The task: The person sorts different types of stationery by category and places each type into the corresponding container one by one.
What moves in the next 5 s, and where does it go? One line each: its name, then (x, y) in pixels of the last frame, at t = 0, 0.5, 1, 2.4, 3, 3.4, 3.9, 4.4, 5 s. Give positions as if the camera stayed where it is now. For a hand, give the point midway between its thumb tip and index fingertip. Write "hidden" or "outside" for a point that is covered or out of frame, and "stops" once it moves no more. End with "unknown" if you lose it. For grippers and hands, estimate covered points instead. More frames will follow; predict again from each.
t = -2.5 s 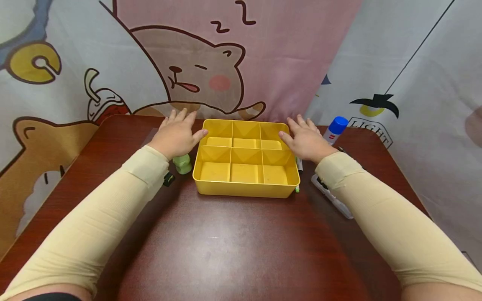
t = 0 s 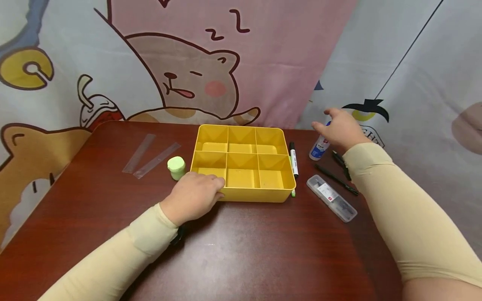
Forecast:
glue stick with blue cap: (322, 144) (334, 146) (331, 145) (302, 115) (275, 126) (272, 133) (270, 137) (269, 141) (269, 141)
right hand: (323, 118) (323, 132) (322, 131) (304, 100) (273, 111) (268, 118) (265, 123) (265, 127) (266, 128)

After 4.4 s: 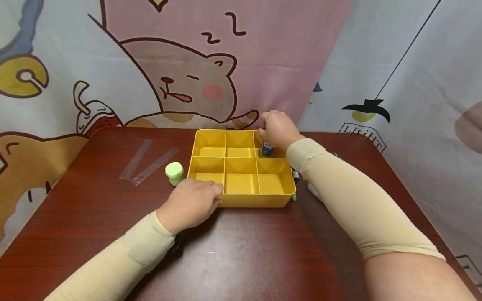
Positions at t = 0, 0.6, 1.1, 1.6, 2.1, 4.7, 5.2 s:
right hand: (264, 130) (265, 131) (264, 131) (266, 116) (302, 100) (351, 161) (350, 160)

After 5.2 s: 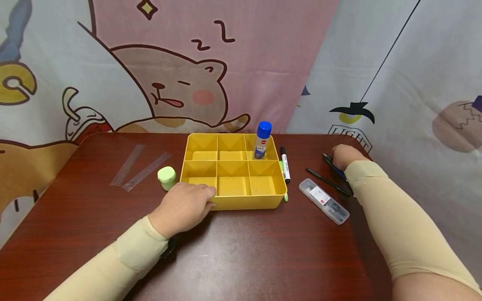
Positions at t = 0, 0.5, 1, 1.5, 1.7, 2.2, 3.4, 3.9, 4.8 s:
black pen with silver tip: hidden (331, 151) (328, 138) (316, 129) (309, 127) (290, 129) (262, 147) (256, 158) (256, 171)
right hand: (338, 161) (338, 155) (335, 142) (320, 132) (313, 130) (294, 132) (264, 148) (258, 160) (258, 173)

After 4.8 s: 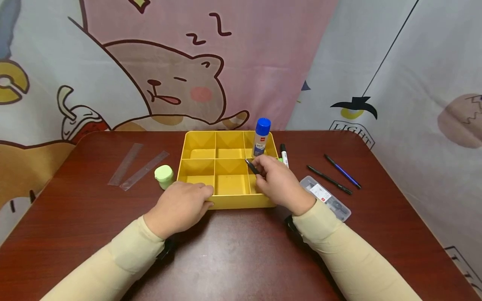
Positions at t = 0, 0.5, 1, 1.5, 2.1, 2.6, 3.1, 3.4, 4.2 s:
right hand: (257, 172) (257, 173) (257, 174) (257, 174) (256, 172) (256, 169) (274, 158) (292, 152) (323, 168)

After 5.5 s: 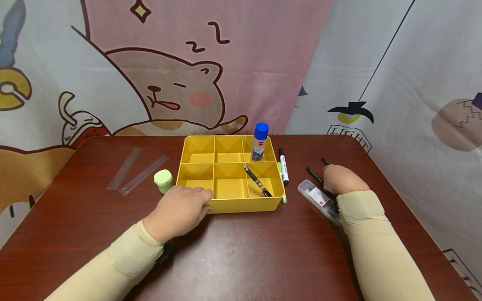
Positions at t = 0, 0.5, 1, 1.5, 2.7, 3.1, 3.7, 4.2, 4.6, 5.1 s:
slim all-black pen: (316, 176) (317, 177) (318, 179) (320, 169) (297, 157) (281, 158) (267, 167) (259, 167) (259, 170) (255, 172)

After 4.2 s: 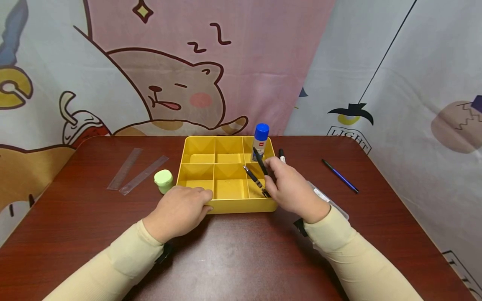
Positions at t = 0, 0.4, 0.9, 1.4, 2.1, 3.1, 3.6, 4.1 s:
slim all-black pen: (263, 166) (261, 169) (256, 171) (254, 175) stops
right hand: (266, 174) (265, 177) (261, 179) stops

